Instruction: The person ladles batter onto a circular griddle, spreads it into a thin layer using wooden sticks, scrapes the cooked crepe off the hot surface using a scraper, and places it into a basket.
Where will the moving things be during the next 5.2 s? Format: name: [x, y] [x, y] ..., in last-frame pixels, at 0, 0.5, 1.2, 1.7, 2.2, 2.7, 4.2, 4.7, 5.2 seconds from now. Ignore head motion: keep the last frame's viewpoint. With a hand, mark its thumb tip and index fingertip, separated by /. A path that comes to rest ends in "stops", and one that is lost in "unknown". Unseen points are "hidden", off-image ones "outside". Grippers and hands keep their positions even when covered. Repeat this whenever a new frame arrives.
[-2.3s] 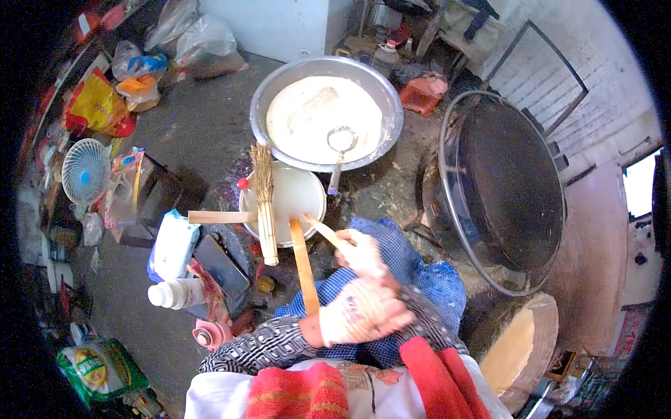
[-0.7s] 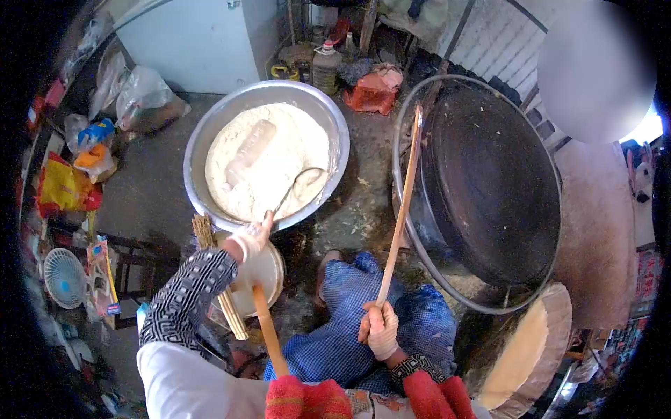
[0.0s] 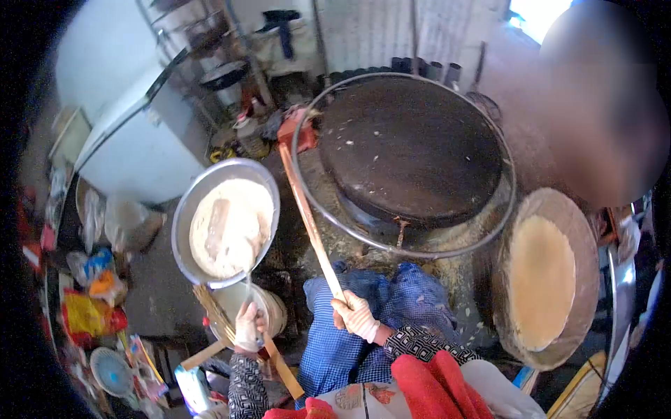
long wooden spreading stick: [313, 233] [461, 167] [479, 169] [476, 170] [431, 205] [440, 189] [447, 196] [456, 178] [461, 186]
metal ladle with blue handle: [248, 274] [227, 254] [440, 197] [435, 199] hidden hidden [240, 277] stops
left hand: [254, 303]/[254, 297] [228, 294]/[229, 282] [384, 242]/[406, 221] [381, 247]/[397, 229] [287, 252]/[277, 235] [257, 266]/[244, 251] [403, 269]/[402, 256] [391, 268]/[380, 245] [373, 256]/[362, 238]
right hand: [333, 302]/[333, 304] [448, 247]/[450, 250] [468, 229]/[474, 231] [463, 230]/[469, 233] [452, 258]/[455, 258] [454, 234]/[458, 237] [468, 239]/[473, 242] [477, 229]/[483, 232] [480, 230]/[484, 234]

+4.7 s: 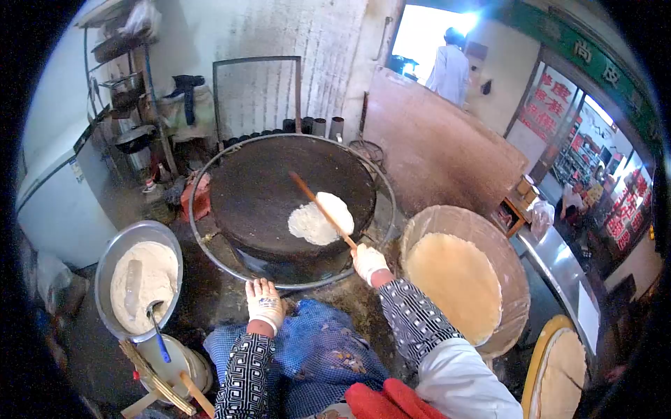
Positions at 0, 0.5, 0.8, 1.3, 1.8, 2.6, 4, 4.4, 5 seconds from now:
long wooden spreading stick: [324, 212] [334, 219] [332, 216] [308, 233] [316, 211] [331, 212] [303, 232] [331, 218] [319, 220]
left hand: [282, 300]/[267, 281] [264, 291]/[251, 277] [251, 286]/[243, 274] [296, 295]/[282, 277] [288, 300]/[278, 282] [261, 288]/[253, 276] [266, 294]/[257, 277] [252, 287]/[246, 273] [287, 294]/[275, 276]
right hand: [353, 251]/[362, 253] [361, 253]/[367, 256] [363, 250]/[371, 252] [351, 268]/[360, 268] [349, 249]/[358, 250] [358, 244]/[367, 246] [347, 263]/[355, 262] [362, 246]/[371, 247] [357, 256]/[365, 261]

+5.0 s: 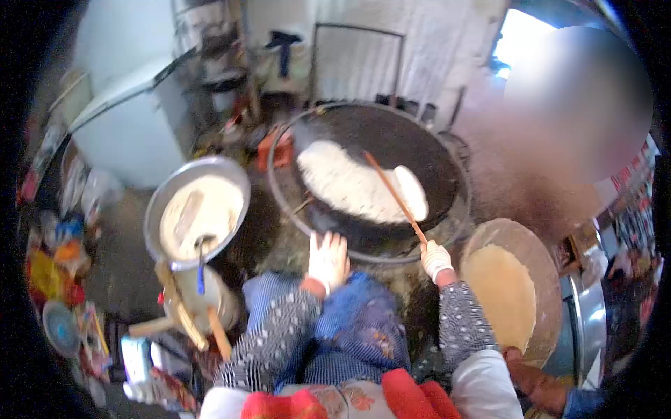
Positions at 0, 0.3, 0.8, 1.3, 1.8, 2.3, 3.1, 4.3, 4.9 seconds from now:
long wooden spreading stick: [397, 198] [397, 196] [406, 195] [415, 203] [378, 206] [402, 194] [418, 197] [419, 198] [427, 197]
round black griddle with metal ring rail: [375, 168] [384, 164] [388, 172] [382, 171] [367, 175] [364, 176] [368, 183] [381, 164] [393, 172]
left hand: [347, 260]/[341, 240] [347, 268]/[343, 248] [333, 261]/[326, 240] [312, 245]/[306, 228] [344, 267]/[338, 244] [330, 255]/[328, 240] [314, 253]/[309, 232] [323, 258]/[320, 238] [310, 248]/[307, 230]
right hand: [424, 243]/[429, 250] [422, 241]/[428, 246] [425, 241]/[430, 247] [433, 239]/[437, 243] [411, 252]/[419, 255] [426, 236]/[433, 238] [433, 238]/[438, 244] [438, 245]/[443, 251] [441, 242]/[443, 248]

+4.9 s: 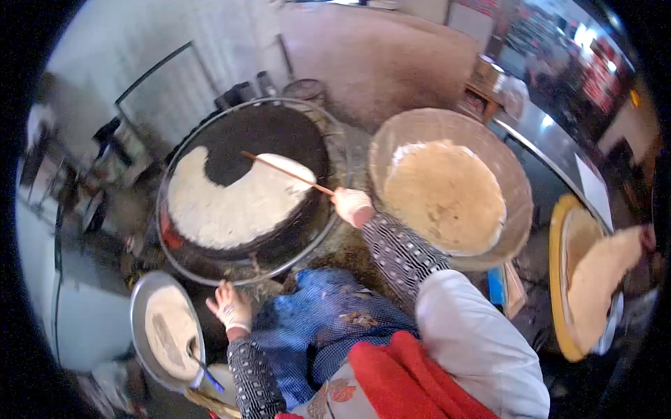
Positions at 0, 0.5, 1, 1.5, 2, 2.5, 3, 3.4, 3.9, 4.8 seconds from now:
long wooden spreading stick: [290, 174] [272, 186] [293, 178] [268, 186] [285, 177] [260, 200] [257, 190] [263, 209] [272, 184] [281, 174]
round black griddle with metal ring rail: [247, 178] [247, 178] [231, 185] [224, 192] [215, 206] [214, 205] [228, 184] [220, 192] [224, 199] [232, 194]
left hand: [243, 296]/[229, 284] [279, 294]/[256, 277] [254, 290]/[238, 280] [242, 289]/[225, 282] [215, 291]/[205, 283] [255, 290]/[249, 280] [247, 294]/[229, 282] [260, 284]/[244, 272] [262, 287]/[246, 275] [234, 291]/[222, 281]
right hand: [334, 199]/[341, 201] [324, 206]/[331, 205] [332, 197]/[342, 199] [322, 203]/[333, 201] [331, 198]/[341, 195] [316, 214]/[326, 211] [311, 206]/[320, 203] [319, 222]/[326, 216] [312, 202]/[323, 200] [324, 197]/[332, 193]

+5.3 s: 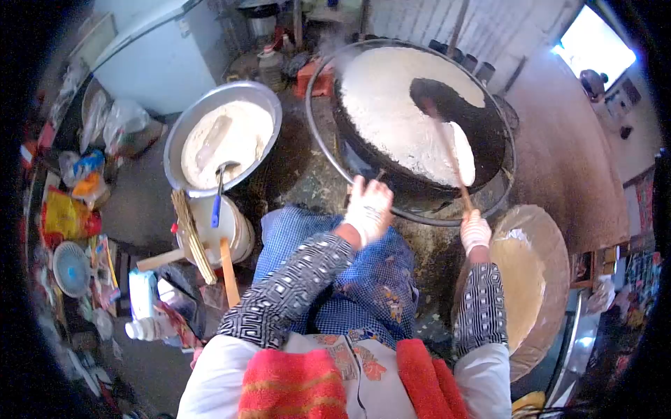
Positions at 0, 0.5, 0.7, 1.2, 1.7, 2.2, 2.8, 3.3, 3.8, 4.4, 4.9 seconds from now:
long wooden spreading stick: [453, 162] [460, 148] [462, 155] [442, 154] [461, 155] [458, 158] [467, 157] [446, 161] [466, 155] [462, 158] [458, 158]
round black griddle with metal ring rail: [419, 120] [412, 116] [408, 117] [409, 115] [412, 119] [416, 117] [429, 116] [435, 116] [431, 116] [436, 118] [429, 117]
left hand: [383, 212]/[383, 191] [371, 209]/[372, 191] [362, 202]/[363, 185] [345, 185]/[346, 170] [384, 218]/[387, 197] [366, 206]/[367, 189] [350, 194]/[347, 171] [375, 209]/[374, 183] [363, 206]/[362, 183] [349, 190]/[346, 165] [369, 214]/[372, 193]

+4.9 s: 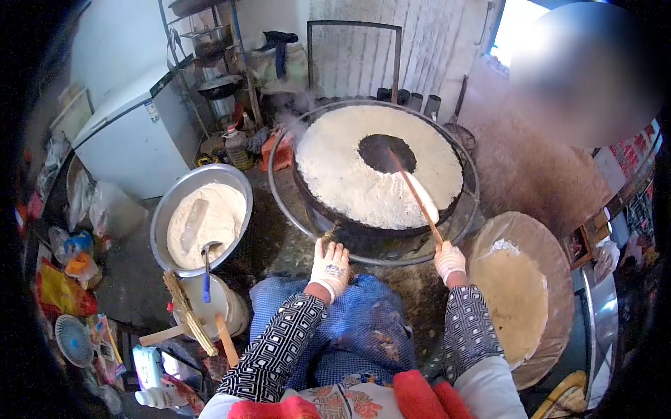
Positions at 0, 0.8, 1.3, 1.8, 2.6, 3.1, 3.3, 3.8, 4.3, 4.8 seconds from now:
long wooden spreading stick: [416, 197] [400, 259] [380, 202] [402, 198] [408, 192] [384, 190] [404, 183] [408, 188] [396, 189] [406, 184]
left hand: [344, 269]/[343, 250] [349, 273]/[347, 252] [326, 259]/[323, 240] [307, 251]/[300, 230] [324, 260]/[317, 237] [300, 236]/[293, 218] [308, 240]/[302, 217] [343, 265]/[340, 248] [317, 250]/[311, 232] [355, 275]/[348, 253]
right hand: [438, 245]/[444, 249] [438, 315]/[447, 314] [421, 249]/[430, 250] [428, 243]/[435, 246] [434, 237]/[440, 241] [422, 236]/[429, 239] [431, 229]/[437, 232] [436, 233]/[443, 237] [431, 234]/[437, 238] [432, 229]/[440, 231]

